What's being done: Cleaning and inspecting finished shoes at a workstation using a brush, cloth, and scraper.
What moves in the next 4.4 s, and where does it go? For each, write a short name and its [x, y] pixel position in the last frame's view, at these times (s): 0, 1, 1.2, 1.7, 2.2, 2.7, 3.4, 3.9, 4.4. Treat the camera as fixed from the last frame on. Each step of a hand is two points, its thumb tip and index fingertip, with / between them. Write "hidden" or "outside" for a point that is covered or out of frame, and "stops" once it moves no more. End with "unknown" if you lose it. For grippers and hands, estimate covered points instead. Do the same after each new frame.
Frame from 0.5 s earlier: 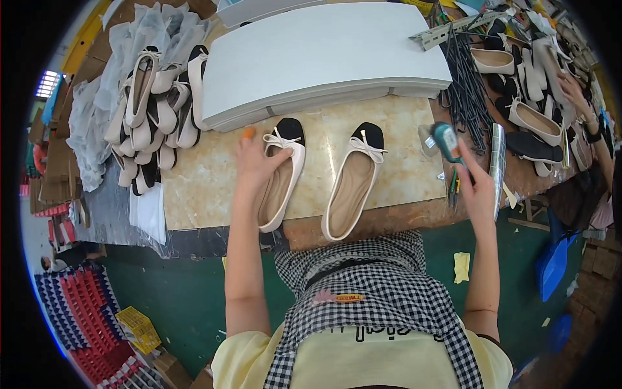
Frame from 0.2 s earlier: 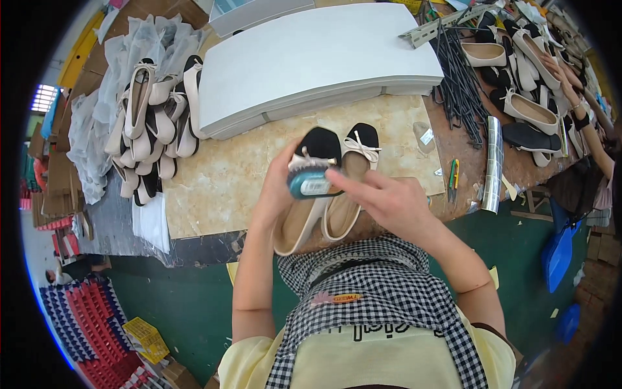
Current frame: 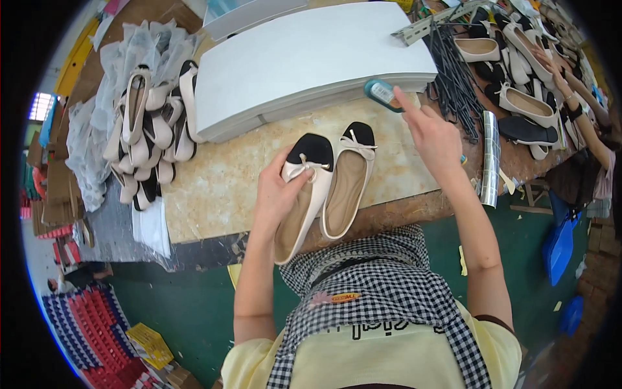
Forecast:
cream ballet flat with black toe: [302, 197] [332, 204] [281, 197] [282, 185] stops
cream ballet flat with black toe: [524, 104] [524, 104] [524, 104] [447, 106] [390, 177] [401, 184] [393, 168] [384, 183] [395, 198]
teal shoe brush: [395, 101] [373, 164] [492, 98] [483, 117] [416, 146] [465, 134] [464, 143] [463, 122] [481, 118]
left hand: [312, 172]/[302, 147] [337, 173]/[337, 145] [285, 172]/[282, 150] [416, 170]/[391, 126] [389, 173]/[392, 159] [400, 186]/[409, 171] [392, 144]/[395, 137] [392, 163]/[395, 153] [408, 177]/[412, 170]
right hand: [400, 134]/[382, 106] [425, 160]/[406, 142] [491, 116]/[499, 97] [470, 137]/[474, 134] [445, 142]/[448, 138] [473, 150]/[482, 153] [405, 170]/[405, 146] [467, 141]/[469, 133] [478, 129]/[493, 139]

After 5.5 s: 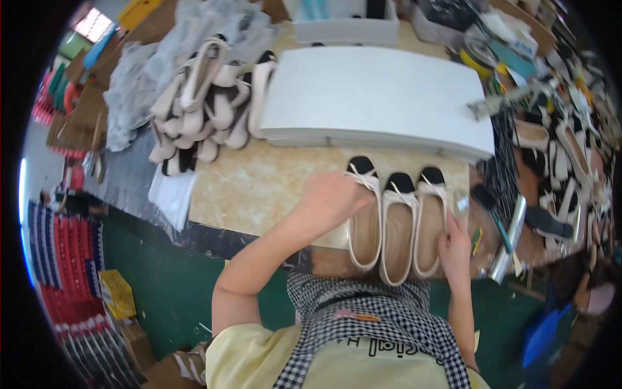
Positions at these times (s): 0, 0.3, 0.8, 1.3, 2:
white tissue paper sheet: [377, 95] [366, 92] [410, 278] [426, 217] [423, 193]
left hand: [377, 196]/[357, 183] [383, 87]/[378, 68] [421, 256]/[426, 248] [433, 278]/[418, 274] [380, 94]/[379, 67]
right hand: [448, 235]/[450, 210] [445, 233]/[451, 209] [440, 242]/[435, 217] [434, 215]/[433, 204] [444, 226]/[454, 203]

